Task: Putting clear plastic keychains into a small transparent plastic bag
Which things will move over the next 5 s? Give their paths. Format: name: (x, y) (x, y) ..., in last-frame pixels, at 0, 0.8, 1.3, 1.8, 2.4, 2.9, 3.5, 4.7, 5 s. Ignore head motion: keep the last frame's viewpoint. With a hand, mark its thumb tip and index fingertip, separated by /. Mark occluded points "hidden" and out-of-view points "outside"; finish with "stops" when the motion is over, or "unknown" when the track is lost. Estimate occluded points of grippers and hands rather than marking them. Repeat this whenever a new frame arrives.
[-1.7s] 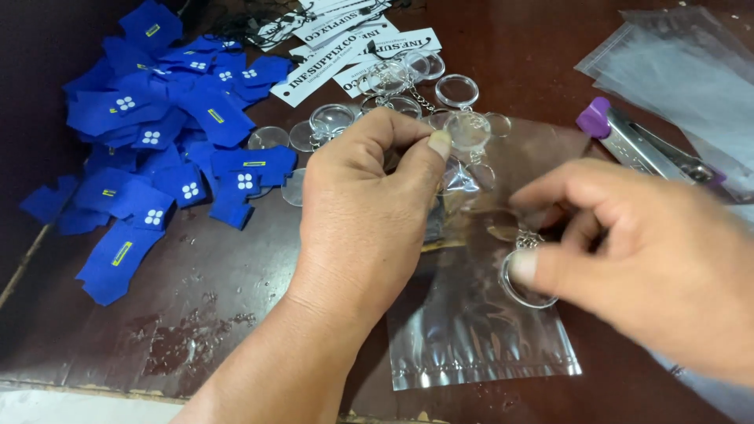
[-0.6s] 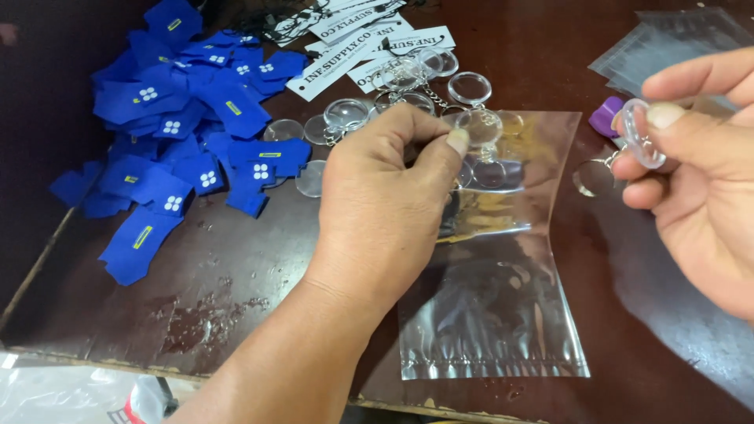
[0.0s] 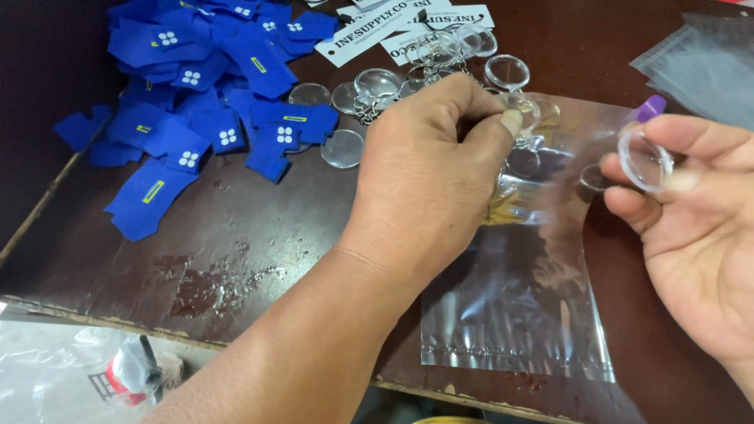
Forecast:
clear round keychain with metal ring: (644, 159) (667, 146) (680, 90) (688, 48) (646, 91) (641, 57) (577, 116) (573, 127) (575, 120)
left hand: (507, 121)/(498, 151) (509, 121)/(503, 150) (508, 125)/(505, 152) (508, 125)/(510, 150) (510, 123)/(505, 152) (509, 124)/(505, 150) (511, 128)/(508, 155) (513, 130)/(521, 147) (513, 129)/(518, 148)
right hand: (656, 165)/(653, 134) (667, 165)/(670, 139) (687, 135)/(709, 75) (729, 33)/(696, 52) (668, 66)/(655, 72) (654, 58)/(650, 45) (579, 99)/(580, 104) (583, 107)/(567, 100) (585, 114)/(569, 89)

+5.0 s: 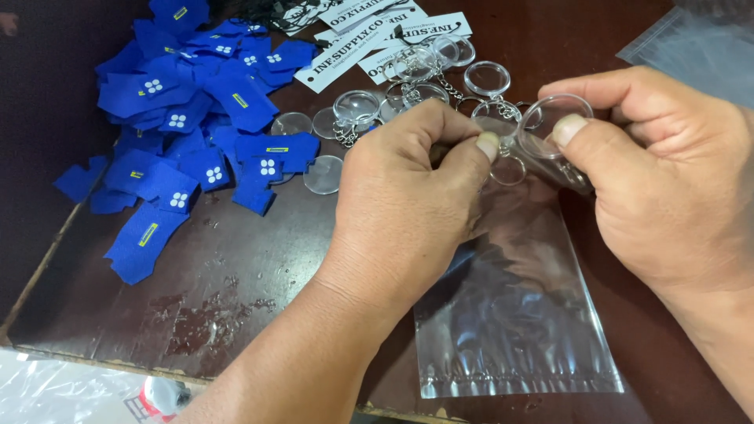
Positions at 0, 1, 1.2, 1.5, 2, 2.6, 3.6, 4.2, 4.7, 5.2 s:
small transparent plastic bag: (511, 257) (500, 281) (497, 282) (501, 280) (499, 284) (503, 276) (504, 265) (527, 220) (575, 236) (526, 244)
clear round keychain with metal ring: (554, 126) (565, 113) (553, 117) (550, 126) (564, 117) (542, 136) (528, 177) (583, 145) (552, 154) (530, 166)
left hand: (485, 144)/(491, 162) (500, 158)/(508, 178) (500, 164)/(508, 178) (499, 150)/(500, 178) (501, 154)/(506, 181) (503, 159)/(493, 176) (490, 131)/(480, 169) (508, 125)/(486, 146) (527, 145)/(507, 144) (518, 167)/(496, 154)
right hand: (563, 119)/(544, 95) (570, 98)/(581, 69) (558, 100)/(564, 78) (559, 109)/(556, 87) (570, 98)/(580, 74) (557, 116)/(546, 93) (513, 153)/(513, 153) (579, 101)/(556, 92) (586, 95)/(603, 108) (574, 130)/(568, 132)

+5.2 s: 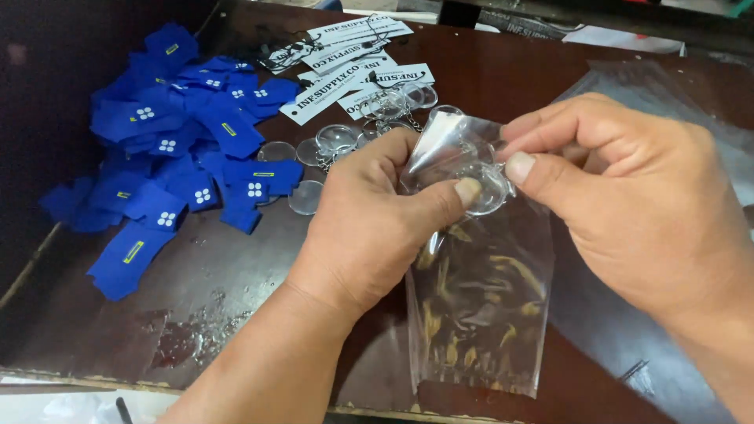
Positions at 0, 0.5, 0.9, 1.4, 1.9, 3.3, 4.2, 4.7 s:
small transparent plastic bag: (481, 253) (471, 251) (472, 239) (467, 250) (467, 261) stops
clear round keychain with metal ring: (481, 188) (467, 187) (466, 182) (470, 188) (476, 195) (486, 218) (492, 226) (491, 220)
left hand: (471, 189)/(455, 179) (453, 186)/(460, 171) (449, 186)/(452, 164) (452, 186)/(455, 169) (454, 190)/(459, 181) (450, 159)/(456, 184) (467, 184)/(456, 195) (465, 181)/(451, 190)
right hand: (513, 161)/(509, 162) (550, 148)/(495, 157) (590, 170)/(502, 155) (504, 222)/(508, 199) (527, 209)/(532, 184) (507, 184)/(490, 167) (522, 161)/(502, 148) (530, 149)/(519, 140)

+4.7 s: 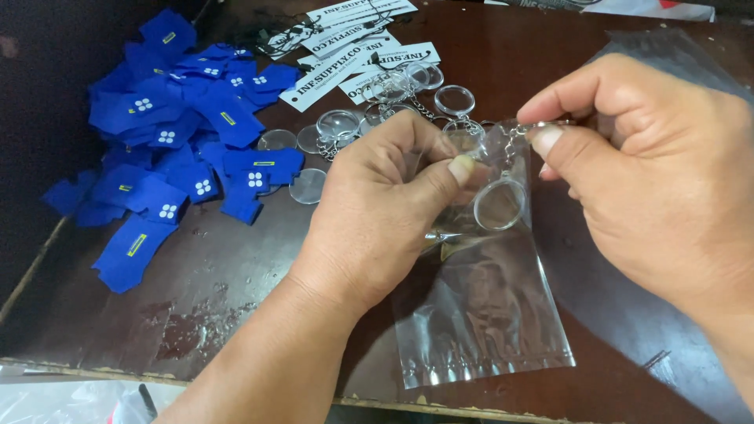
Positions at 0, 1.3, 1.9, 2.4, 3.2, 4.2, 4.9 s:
small transparent plastic bag: (475, 253) (471, 244) (510, 166) (504, 156) (521, 168) (494, 226) (509, 279)
clear round keychain with metal ring: (500, 205) (493, 255) (479, 237) (489, 240) (499, 248) (481, 291) (484, 305)
left hand: (471, 164)/(456, 174) (484, 157)/(463, 148) (484, 181)/(455, 172) (474, 179)/(461, 187) (472, 190)/(464, 197) (457, 164)/(445, 183) (490, 214)/(466, 217)
right hand: (541, 128)/(529, 119) (508, 166)/(513, 170) (566, 91)/(593, 23) (575, 89)/(600, 22) (576, 162)/(582, 159) (560, 172)/(551, 152) (458, 82)/(438, 68)

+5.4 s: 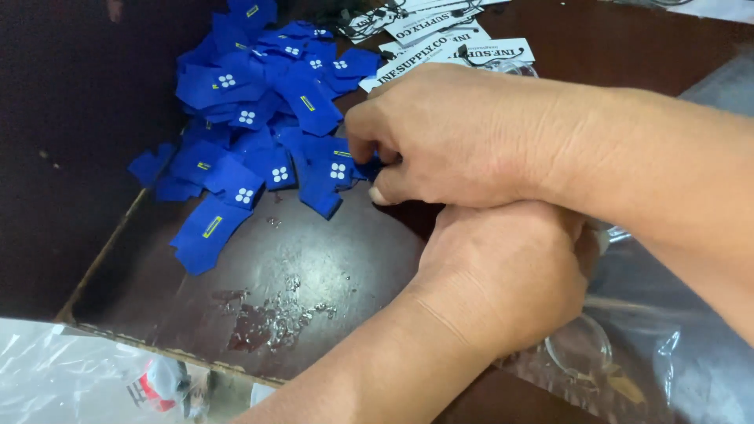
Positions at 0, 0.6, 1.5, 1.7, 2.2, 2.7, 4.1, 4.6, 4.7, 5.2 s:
small transparent plastic bag: (589, 336) (586, 336) (584, 335) (586, 336) (587, 326) (583, 260) (562, 257) stops
clear round keychain with metal ring: (577, 345) (575, 346) (575, 344) (576, 344) (578, 344) (566, 330) (556, 315) stops
clear plastic disc: (396, 135) (396, 135) (396, 135) (396, 135) (396, 135) (396, 135) (398, 129) (393, 82) (396, 80) (465, 215)
blue fabric piece with white dots: (331, 177) (341, 183) (358, 181) (373, 165) (379, 175) stops
left hand: (585, 243)/(574, 217) (531, 293)/(530, 266) (558, 248)/(568, 236) (578, 239)/(560, 251) (577, 222)/(577, 205) (573, 159)/(567, 176) (396, 121)/(374, 134) (393, 90)/(403, 93) (396, 83)/(402, 99) (464, 223)/(461, 211)
right hand: (379, 195)/(369, 165) (359, 183)/(339, 147) (372, 174)/(359, 160) (380, 137)/(359, 130) (396, 158)/(360, 138) (659, 190)/(695, 116) (626, 179)/(617, 183) (624, 178)/(618, 181) (627, 178)/(621, 181) (629, 173)/(626, 176)

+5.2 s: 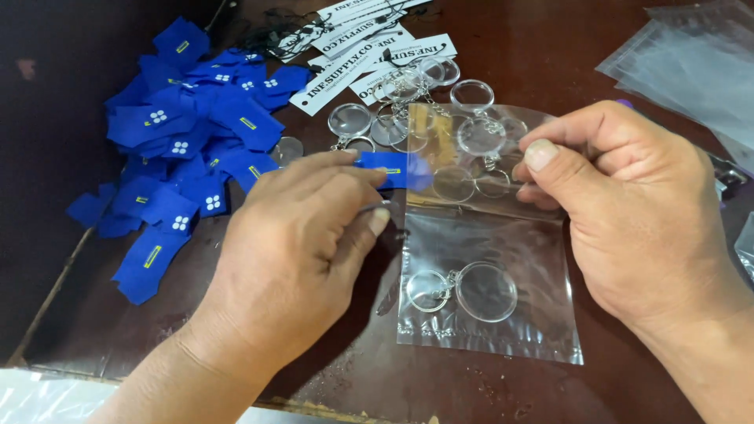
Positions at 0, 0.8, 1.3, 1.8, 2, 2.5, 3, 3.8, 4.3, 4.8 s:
clear plastic disc: (375, 208) (327, 181) (238, 164) (278, 207) (262, 193) (291, 179) (235, 171) (320, 146) (272, 222) (252, 164)
blue fabric piece with yellow label: (390, 171) (343, 165) (295, 178) (295, 178) (277, 176) (304, 180) stops
blue fabric piece with yellow label: (247, 122) (247, 122) (247, 122) (247, 122) (247, 122) (247, 122) (247, 122) (248, 103) stops
left hand: (378, 216)/(375, 206) (327, 183)/(321, 186) (240, 157)/(247, 140) (282, 208)/(268, 223) (266, 196)/(265, 196) (286, 186)/(277, 198) (236, 168)/(230, 143) (320, 154)/(329, 138) (274, 222)/(270, 220) (252, 164)/(226, 194)

